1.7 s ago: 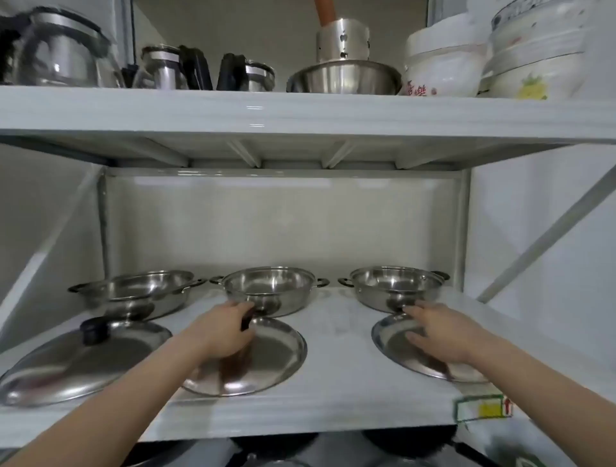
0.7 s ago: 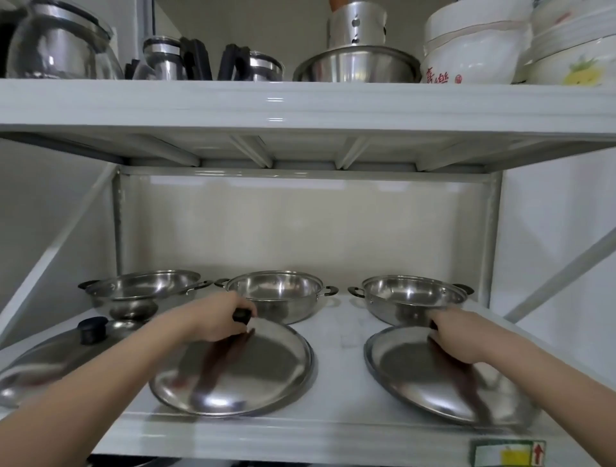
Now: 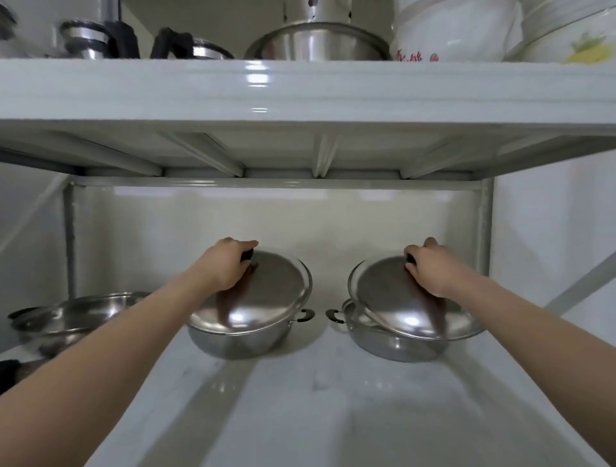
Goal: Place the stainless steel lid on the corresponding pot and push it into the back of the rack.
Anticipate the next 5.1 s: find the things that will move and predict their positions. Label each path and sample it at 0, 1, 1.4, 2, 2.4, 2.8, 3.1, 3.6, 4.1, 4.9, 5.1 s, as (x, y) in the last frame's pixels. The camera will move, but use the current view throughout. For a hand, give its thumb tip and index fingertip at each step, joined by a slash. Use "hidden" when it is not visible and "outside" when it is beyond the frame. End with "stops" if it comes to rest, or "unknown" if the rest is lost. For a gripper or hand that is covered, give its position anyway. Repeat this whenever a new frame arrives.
stainless steel lid with black knob: (248, 292) (246, 310) stops
stainless steel lid with black knob: (416, 297) (410, 323) (408, 324) (409, 321) (413, 303) stops
stainless steel lid with black knob: (19, 374) (19, 374) (19, 374) (19, 374) (19, 374) (19, 374) (19, 374) (19, 374) (47, 427) (39, 430) (8, 422)
left hand: (246, 257)/(254, 236) (245, 281)/(252, 275) (244, 284)/(251, 277) (251, 281)/(253, 262) (248, 300)/(255, 274) (113, 379)/(131, 346) outside/(8, 388) outside (7, 376)/(36, 352) (2, 378)/(29, 362) outside
right hand: (407, 261)/(411, 258) (392, 287)/(398, 291) (390, 286)/(396, 292) (384, 284)/(390, 274) (332, 306)/(325, 282) (268, 372)/(262, 340) (182, 395)/(197, 373) (74, 382)/(95, 356) (120, 333)/(131, 319) (157, 309)/(162, 310) (155, 309)/(161, 310)

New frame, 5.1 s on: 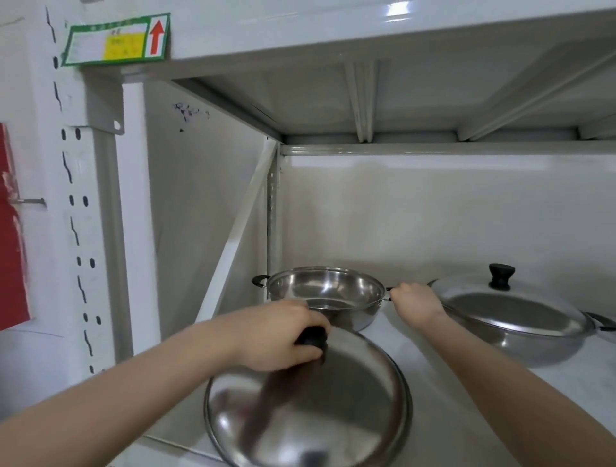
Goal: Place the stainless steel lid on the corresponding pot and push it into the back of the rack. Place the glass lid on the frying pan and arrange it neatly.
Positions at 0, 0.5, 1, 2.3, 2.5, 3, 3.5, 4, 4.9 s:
stainless steel lid with black knob: (308, 397) (311, 275) (324, 262) (330, 286) (329, 286) (329, 286) stops
left hand: (326, 347)/(336, 329) (319, 236)/(321, 222) (330, 235)/(330, 222) (335, 261)/(335, 254) (334, 262)/(333, 259) (332, 262)/(333, 256) (326, 256)/(316, 228) (317, 301)/(310, 258) outside
right hand: (403, 293)/(398, 294) (401, 305)/(400, 309) (397, 293)/(394, 295) (398, 297)/(389, 299) (399, 297)/(389, 298) (400, 298)/(389, 295) (390, 289)/(402, 279) (397, 320)/(393, 268) outside

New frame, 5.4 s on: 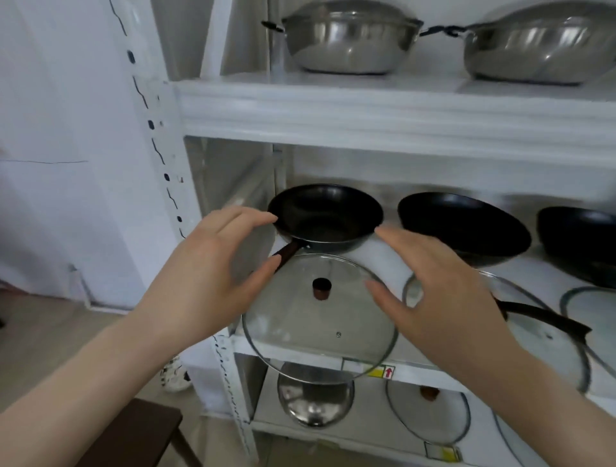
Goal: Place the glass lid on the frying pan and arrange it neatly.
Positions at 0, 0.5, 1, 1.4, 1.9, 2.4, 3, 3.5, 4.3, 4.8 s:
glass lid with brown knob: (320, 318) (320, 318) (321, 324) (327, 331) (333, 345) (338, 324) (336, 208) (337, 201) (325, 215) (324, 215)
left hand: (279, 257)/(279, 218) (283, 272)/(276, 244) (279, 268)/(275, 259) (277, 268)/(275, 261) (271, 261)/(277, 256) (262, 269)/(262, 272) (274, 268)/(279, 254) (275, 266)/(282, 252) (276, 265)/(282, 243) (274, 264)/(280, 244)
right hand: (366, 282)/(375, 232) (322, 297)/(330, 265) (307, 285)/(322, 275) (313, 289)/(327, 282) (326, 297)/(342, 295) (358, 288)/(371, 291) (366, 191)/(372, 199) (335, 176)/(347, 175) (317, 193)/(328, 188) (315, 194)/(327, 189)

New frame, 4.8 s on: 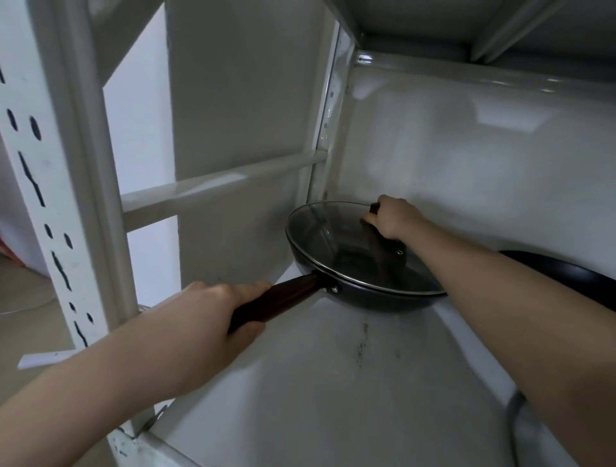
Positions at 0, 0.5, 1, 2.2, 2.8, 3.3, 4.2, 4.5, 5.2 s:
glass lid with black handle: (534, 441) (534, 441) (534, 441) (534, 441) (534, 441) outside hidden hidden outside
black wok with black handle: (568, 274) (568, 274) (568, 274) (568, 274) (568, 274) outside outside outside outside
left hand: (264, 308)/(286, 270) (264, 303)/(284, 260) (263, 304)/(286, 273) (308, 311)/(306, 268) (586, 392)/(560, 315) outside outside/(613, 389) outside outside
right hand: (364, 212)/(381, 211) (391, 208)/(376, 203) (394, 217)/(377, 204) (501, 330)/(492, 281) outside outside outside unknown

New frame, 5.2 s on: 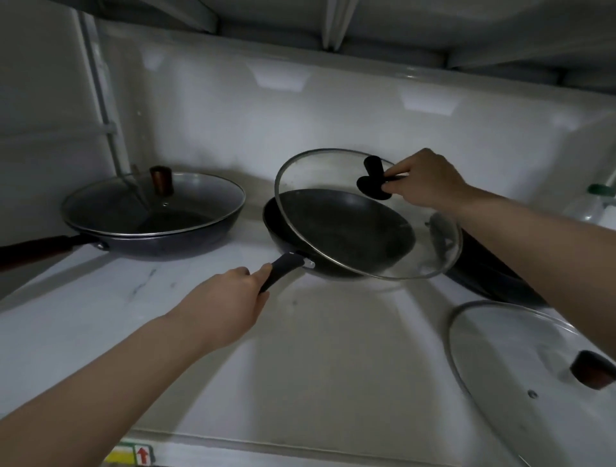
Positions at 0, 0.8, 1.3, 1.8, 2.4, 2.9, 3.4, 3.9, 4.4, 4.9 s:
glass lid with black handle: (368, 214) (349, 224) (341, 226) (339, 227) (333, 224) stops
glass lid with brown knob: (549, 385) (549, 385) (549, 385) (549, 385) (549, 385) (549, 385) (549, 385) (549, 385) outside outside
left hand: (269, 281)/(275, 252) (271, 278)/(279, 249) (271, 279)/(279, 250) (270, 282)/(280, 249) (296, 271)/(287, 239) (373, 287)/(366, 227) (471, 303)/(457, 236) (608, 346)/(570, 285) (615, 364)/(582, 351) outside/(599, 379)
right hand: (384, 185)/(379, 174) (351, 199)/(350, 195) (347, 201)/(347, 198) (360, 191)/(351, 199) (394, 205)/(402, 176) (494, 317)/(493, 256) outside outside outside outside

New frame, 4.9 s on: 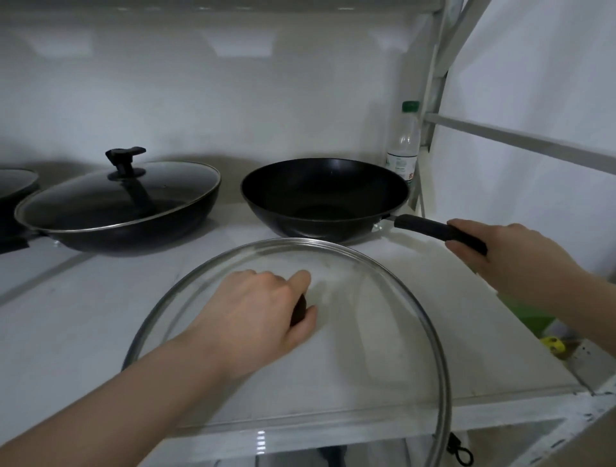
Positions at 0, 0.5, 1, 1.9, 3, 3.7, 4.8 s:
glass lid with brown knob: (287, 361) (252, 210) (309, 163) (328, 192) (325, 186) stops
left hand: (316, 309)/(286, 306) (266, 175)/(229, 168) (331, 118)/(309, 113) (337, 158)/(325, 156) (309, 144)/(294, 119) (217, 254)/(216, 172) (178, 420)/(170, 324)
right hand: (449, 238)/(445, 222) (449, 236)/(446, 225) (452, 231)/(448, 228) (448, 229)/(446, 220) (439, 226)/(442, 198) (345, 252)/(343, 173) (307, 410)/(306, 331)

